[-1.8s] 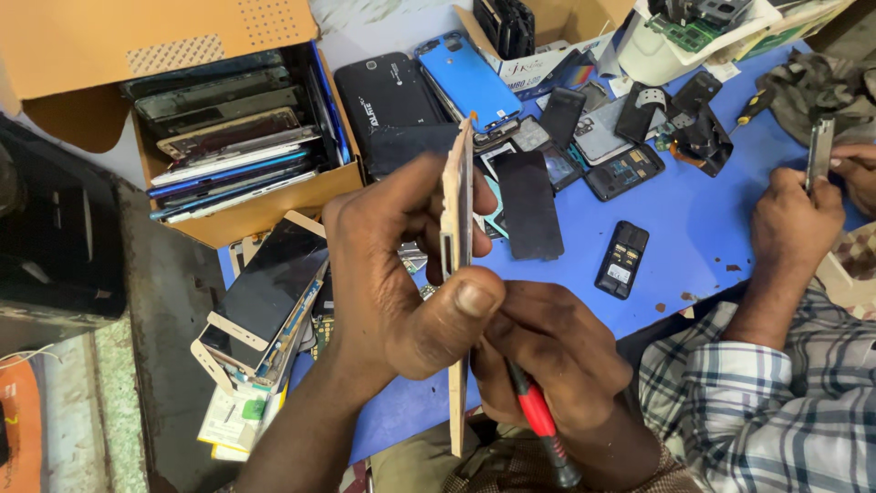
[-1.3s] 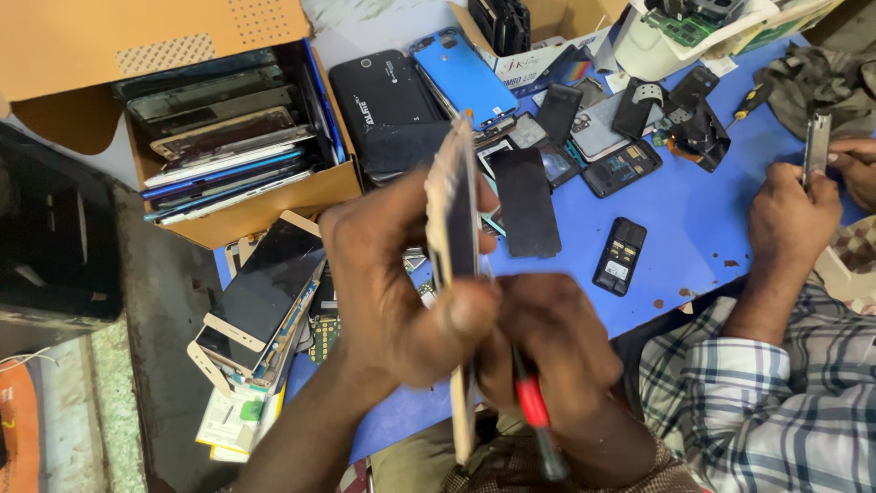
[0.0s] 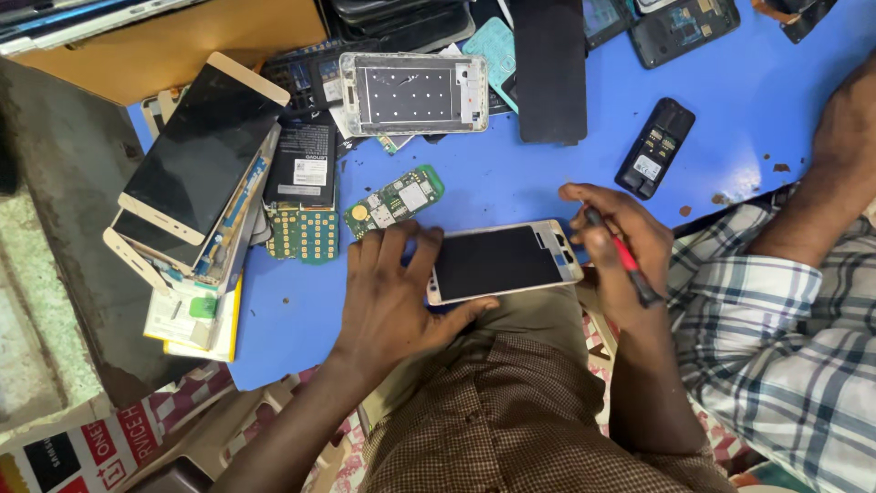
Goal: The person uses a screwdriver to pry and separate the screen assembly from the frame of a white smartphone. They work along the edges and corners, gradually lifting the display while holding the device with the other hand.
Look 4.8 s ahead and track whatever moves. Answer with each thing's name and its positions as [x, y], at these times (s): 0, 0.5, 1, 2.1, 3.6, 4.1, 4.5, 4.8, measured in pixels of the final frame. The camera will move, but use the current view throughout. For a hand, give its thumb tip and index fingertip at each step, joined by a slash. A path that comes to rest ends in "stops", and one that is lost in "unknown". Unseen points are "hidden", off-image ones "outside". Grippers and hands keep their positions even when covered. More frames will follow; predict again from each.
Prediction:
white-gold smartphone frame with black panel: [502, 262] [480, 249] stops
red and black screwdriver: [623, 253] [548, 272] [563, 254] [553, 238] stops
left hand: [489, 304]/[430, 230] [484, 296]/[437, 235] [486, 296]/[436, 242] [484, 294]/[442, 245] [477, 292]/[440, 243] stops
right hand: [580, 228]/[578, 196] [516, 266]/[516, 229] [507, 255]/[531, 233] [498, 232]/[509, 219] [499, 212]/[509, 216] [493, 221]/[501, 217] [499, 212]/[509, 213] [498, 214]/[507, 216]

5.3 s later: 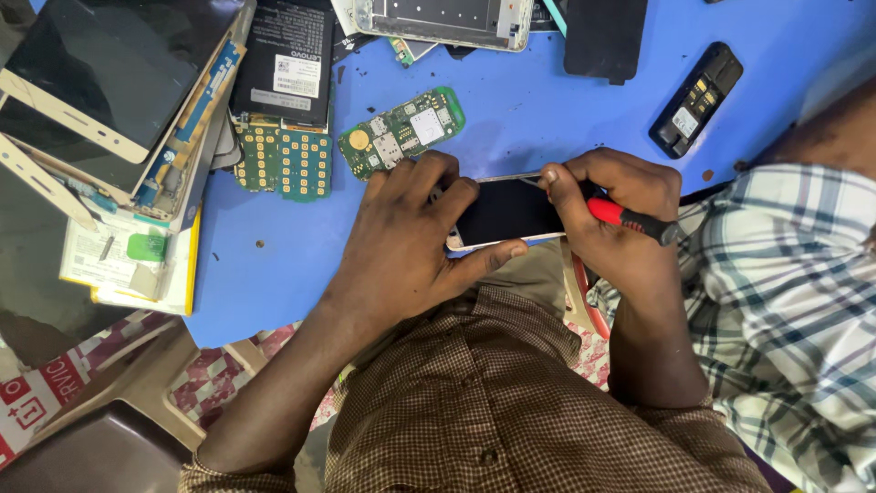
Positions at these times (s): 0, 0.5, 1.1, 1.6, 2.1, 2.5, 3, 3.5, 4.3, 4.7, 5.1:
white-gold smartphone frame with black panel: [517, 208] [517, 209] [514, 207] [525, 209] [516, 204] [517, 200] [511, 198] [516, 190] [520, 187] stops
red and black screwdriver: [605, 211] [598, 207] [602, 208] [704, 209] [652, 224] [590, 226] [588, 220] [554, 214] [540, 215] [550, 212] [550, 213]
left hand: [514, 257]/[470, 195] [512, 257]/[472, 194] [512, 256]/[468, 194] [515, 255]/[468, 196] [505, 263]/[470, 173] stops
right hand: [549, 167]/[554, 176] [541, 173]/[549, 177] [544, 166]/[551, 173] [610, 159]/[640, 158] [602, 207]/[623, 166] [589, 235]/[614, 192] [583, 216]/[587, 192] [549, 217]/[554, 195] [540, 215]/[547, 194] [550, 212]/[558, 196] [550, 211]/[558, 196]

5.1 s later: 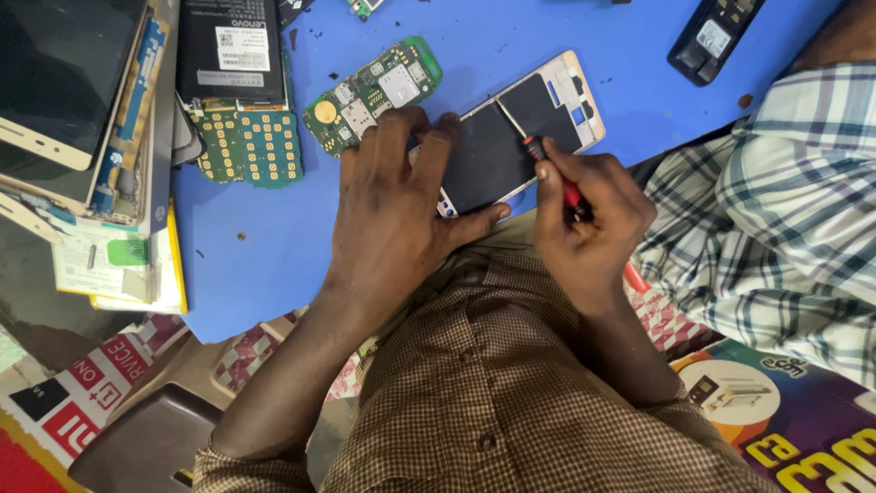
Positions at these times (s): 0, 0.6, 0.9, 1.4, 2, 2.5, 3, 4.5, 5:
white-gold smartphone frame with black panel: [509, 140] [508, 139] [508, 138] [508, 138] [507, 141] [508, 138] [507, 137] [513, 152] [527, 138]
red and black screwdriver: [546, 162] [546, 161] [548, 158] [556, 153] [547, 164] [546, 161] [547, 159] [566, 149] [568, 140]
left hand: [505, 213]/[448, 127] [505, 212]/[448, 122] [503, 214]/[449, 124] [503, 214]/[449, 125] [505, 215]/[450, 128] [503, 215]/[449, 129] [502, 215]/[451, 130] [508, 208]/[462, 126] [493, 116]/[496, 103]
right hand: [546, 159]/[553, 141] [548, 160]/[554, 142] [550, 161]/[551, 142] [555, 156]/[557, 145] [549, 160]/[552, 149] [547, 161]/[553, 148] [549, 160]/[556, 145] [576, 160]/[573, 141] [580, 158]/[574, 142]

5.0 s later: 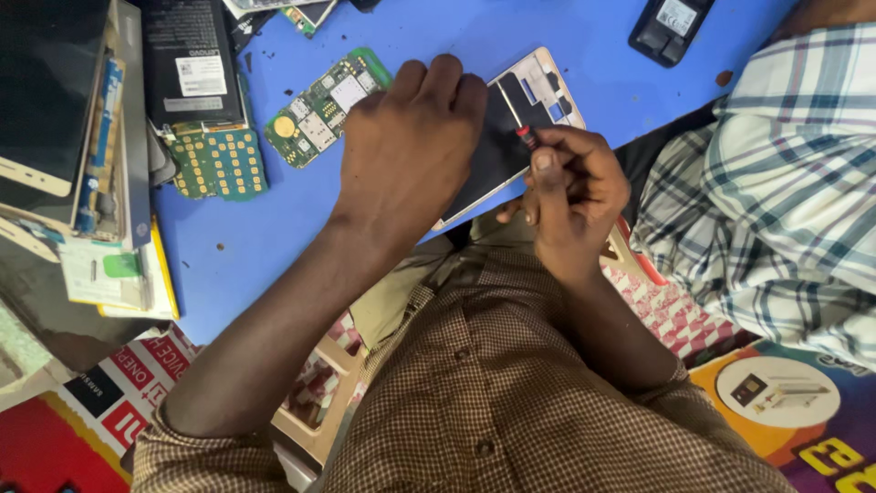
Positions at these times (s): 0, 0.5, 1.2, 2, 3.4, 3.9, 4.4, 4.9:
white-gold smartphone frame with black panel: [486, 144] [492, 143] [494, 142] [470, 121] [511, 261] [525, 246] [546, 258] [565, 247]
red and black screwdriver: [530, 141] [527, 145] [601, 133] [657, 147] [557, 91] [610, 75] [645, 94] [666, 77]
left hand: [450, 125]/[451, 113] [453, 122]/[470, 93] [471, 94]/[435, 97] [432, 195]/[458, 161] [435, 336]/[464, 261] [418, 269]/[468, 236] [439, 274]/[482, 250] [449, 275]/[489, 248]
right hand: [542, 158]/[538, 142] [536, 161]/[537, 139] [600, 155]/[600, 130] [602, 155]/[624, 132] [606, 151]/[570, 165] [658, 154]/[598, 167] [679, 173]/[628, 182] [690, 174]/[649, 166]

